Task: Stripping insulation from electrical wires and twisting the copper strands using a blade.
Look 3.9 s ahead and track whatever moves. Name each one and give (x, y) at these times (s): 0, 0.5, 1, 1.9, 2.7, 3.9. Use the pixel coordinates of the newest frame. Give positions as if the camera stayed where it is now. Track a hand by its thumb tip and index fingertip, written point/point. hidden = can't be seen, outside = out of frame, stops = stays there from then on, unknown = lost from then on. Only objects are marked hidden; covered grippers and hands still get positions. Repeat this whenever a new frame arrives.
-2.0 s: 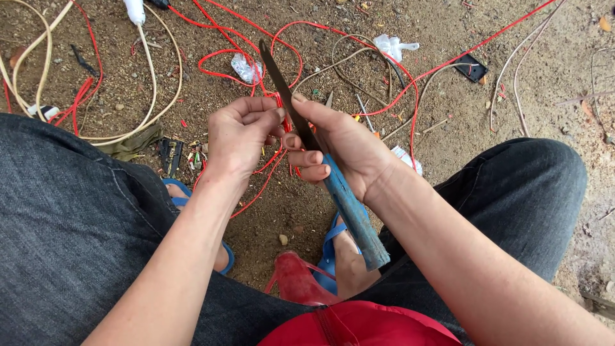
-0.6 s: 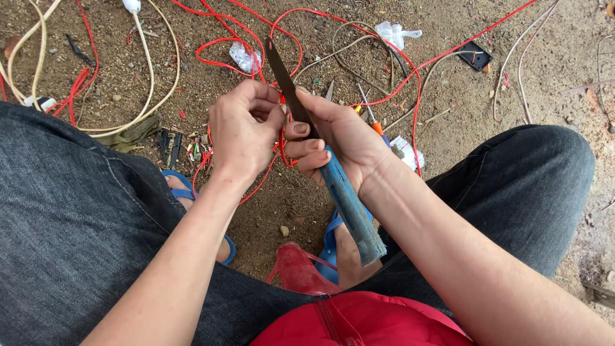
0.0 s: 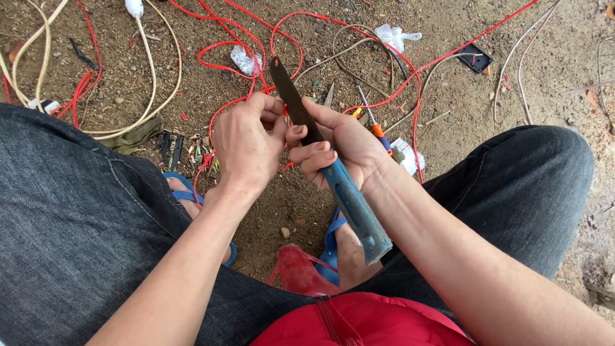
blade with blue handle: (326, 158) (328, 156) (339, 131) (334, 138) (339, 135) (331, 141)
long red electrical wire: (285, 115) (287, 119) (298, 136) (301, 138) (305, 135) (299, 133)
left hand: (279, 122)/(283, 113) (280, 119)/(284, 115) (299, 130)/(301, 119) (294, 108)/(293, 110) (298, 115)/(298, 122) (294, 119)/(292, 127)
right hand: (303, 93)/(302, 119) (286, 101)/(295, 122) (307, 114)/(311, 115) (305, 113)/(307, 115) (312, 117)/(313, 120) (304, 121)/(306, 129)

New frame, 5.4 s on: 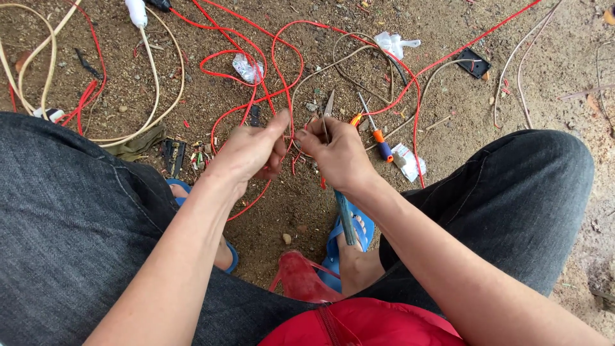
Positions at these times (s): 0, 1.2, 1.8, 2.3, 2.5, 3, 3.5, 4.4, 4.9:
blade with blue handle: (332, 165) (332, 166) (339, 144) (346, 142) (347, 135) (342, 132) (338, 134) stops
long red electrical wire: (291, 142) (289, 150) (308, 138) (304, 137) (293, 152) (269, 174) (264, 177) (267, 173) (265, 172)
left hand: (284, 116)/(284, 152) (277, 146)/(283, 158) (307, 145)/(314, 127) (312, 141)/(309, 131) (310, 125)/(308, 132) (301, 122)/(295, 130) (302, 129)/(295, 135) (300, 122)/(294, 132) (297, 124)/(295, 131)
right hand: (299, 136)/(302, 141) (296, 146)/(299, 150) (309, 127)/(312, 131) (321, 120)/(323, 128) (316, 116)/(322, 124) (311, 117)/(316, 131) (309, 122)/(313, 136) (307, 127)/(311, 130) (314, 122)/(316, 136)

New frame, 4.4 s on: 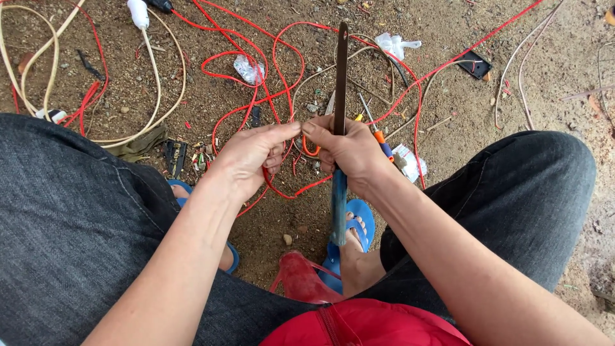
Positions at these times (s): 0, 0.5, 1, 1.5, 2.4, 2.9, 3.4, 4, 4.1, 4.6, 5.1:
blade with blue handle: (339, 135) (339, 137) (353, 134) (336, 137) (340, 136) (342, 136) (342, 136) (349, 141) (345, 142) (342, 143) (347, 139)
right hand: (307, 127)/(311, 130) (314, 122)/(316, 136) (329, 114)/(328, 127) (306, 129)/(307, 130) (311, 120)/(314, 134) (312, 120)/(315, 136) (313, 116)/(317, 133) (321, 115)/(324, 119) (315, 119)/(317, 122) (313, 123)/(314, 127) (317, 117)/(320, 125)

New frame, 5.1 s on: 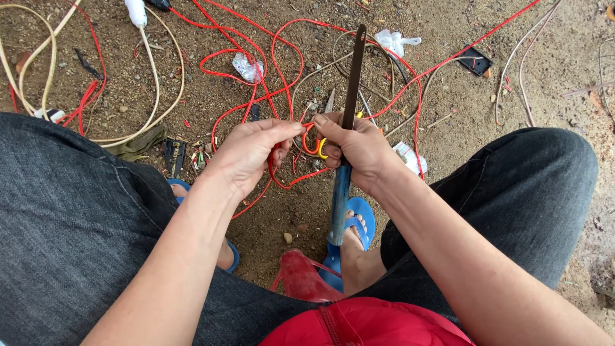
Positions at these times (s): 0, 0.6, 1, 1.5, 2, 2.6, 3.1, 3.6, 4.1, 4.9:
blade with blue handle: (347, 136) (363, 132) (350, 136) (350, 137) (355, 137) (346, 139) (344, 140) (346, 142) (364, 134) (335, 154)
long red electrical wire: (271, 163) (274, 174) (286, 168) (293, 163) (283, 154) (286, 151) (280, 160) (280, 161) (269, 167) (301, 148)
left hand: (297, 126)/(297, 131) (298, 139)/(299, 143) (301, 147)/(305, 150) (307, 137)/(311, 148) (295, 121)/(299, 133) (296, 119)/(299, 137) (300, 128)/(302, 132) (300, 127)/(303, 131) (286, 121)/(290, 122) (291, 124)/(293, 121)
right hand: (316, 115)/(319, 123) (332, 100)/(339, 108) (314, 128)/(324, 136) (316, 122)/(323, 134) (324, 110)/(325, 124) (310, 122)/(314, 129) (311, 126)/(316, 133) (317, 125)/(320, 133) (340, 109)/(342, 116) (300, 138)/(302, 140)

